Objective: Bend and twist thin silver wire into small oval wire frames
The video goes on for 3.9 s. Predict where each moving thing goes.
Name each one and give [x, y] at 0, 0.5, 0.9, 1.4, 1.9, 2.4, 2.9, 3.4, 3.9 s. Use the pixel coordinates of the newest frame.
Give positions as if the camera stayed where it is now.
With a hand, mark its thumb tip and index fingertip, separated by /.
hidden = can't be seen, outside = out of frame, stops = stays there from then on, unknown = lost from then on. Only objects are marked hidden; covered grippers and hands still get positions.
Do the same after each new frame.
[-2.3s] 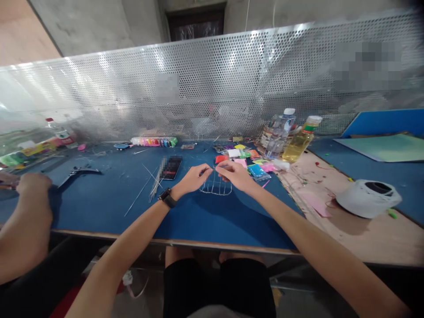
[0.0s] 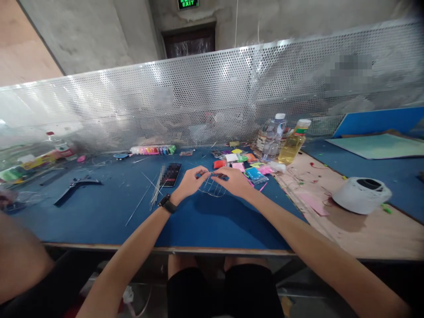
oval silver wire grid frame: [213, 185] [216, 190] [214, 183] [217, 185] [213, 176] [211, 179] [212, 180] [203, 178] [206, 178]
left hand: [210, 173]/[209, 177] [212, 176]/[212, 178] [211, 174]/[211, 177] [212, 175]/[212, 178] [203, 168]/[204, 170] [207, 174]/[209, 175] [204, 171]/[204, 172] [195, 166]/[199, 159] [191, 163]/[195, 160]
right hand: [213, 179]/[212, 176] [215, 177]/[220, 183] [215, 174]/[214, 175] [216, 172]/[216, 179] [222, 166]/[221, 171] [221, 168]/[221, 171] [221, 175]/[219, 174] [216, 183]/[217, 185] [215, 177]/[219, 185]

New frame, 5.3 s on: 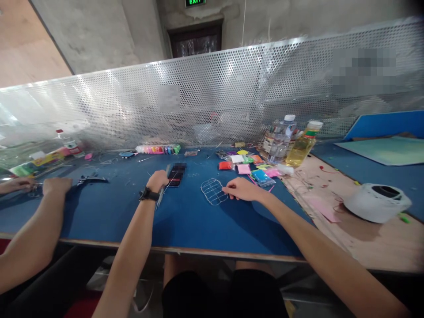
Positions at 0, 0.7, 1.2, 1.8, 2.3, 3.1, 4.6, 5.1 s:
oval silver wire grid frame: [214, 192] [216, 192] [216, 193] [219, 182] [220, 189] [214, 192] [221, 181] [211, 172]
thin silver wire strand: [164, 184] [211, 162] [235, 174] [225, 180] [223, 182] [222, 189] [229, 171] [217, 159]
left hand: [164, 185]/[166, 183] [209, 171]/[209, 179] [213, 181]/[208, 187] [213, 178]/[216, 181] [215, 182]/[218, 184] unknown
right hand: [222, 190]/[228, 198] [226, 169]/[222, 177] [244, 158]/[240, 169] [227, 172]/[222, 173] [222, 176]/[219, 180] [219, 180]/[222, 190] [228, 170]/[230, 179] [227, 171]/[234, 184]

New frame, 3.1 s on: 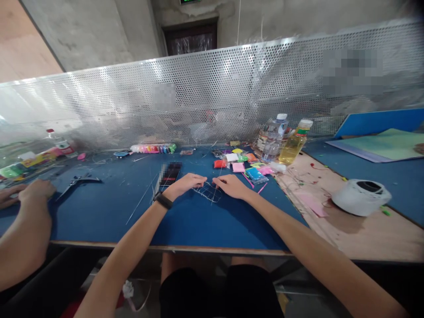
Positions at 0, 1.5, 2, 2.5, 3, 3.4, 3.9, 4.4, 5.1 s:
oval silver wire grid frame: [209, 191] [216, 180] [206, 171] stops
thin silver wire strand: [217, 187] [224, 169] [211, 158] [208, 167] [206, 166] [217, 159] [206, 169] [208, 170] [217, 168]
right hand: [214, 178]/[217, 189] [222, 168]/[224, 177] [220, 170]/[228, 182] [217, 174]/[221, 188] [217, 177]/[218, 185] [221, 169]/[217, 173] [219, 173]/[223, 184] [220, 173]/[222, 181] [223, 171]/[221, 173]

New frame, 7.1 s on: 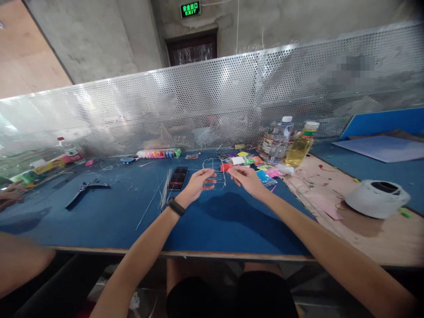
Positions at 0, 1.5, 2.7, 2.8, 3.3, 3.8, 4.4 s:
oval silver wire grid frame: [214, 174] [222, 189] stops
thin silver wire strand: [223, 171] [223, 175] [221, 173] [221, 173] [219, 161] [218, 162] [219, 175]
left hand: [214, 171]/[214, 173] [216, 177]/[216, 180] [218, 177]/[214, 178] [217, 175]/[212, 179] [206, 168]/[202, 176] [204, 172]/[204, 176] [210, 178]/[210, 179]
right hand: [230, 169]/[231, 176] [232, 167]/[230, 168] [226, 175]/[223, 174] [228, 173]/[225, 172] [236, 166]/[238, 170] [235, 167]/[236, 170] [230, 174]/[234, 181]

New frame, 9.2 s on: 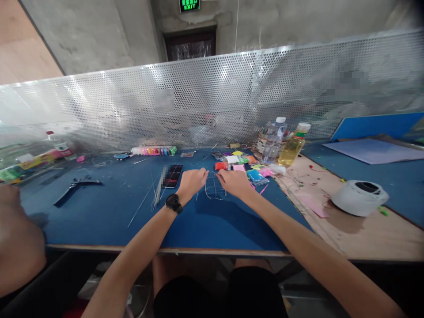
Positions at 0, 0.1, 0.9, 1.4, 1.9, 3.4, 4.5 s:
right hand: [219, 175]/[221, 176] [221, 174]/[224, 174] [219, 173]/[224, 175] [225, 172]/[232, 172] [224, 172]/[231, 173] [220, 176]/[223, 179] [228, 171]/[233, 175]

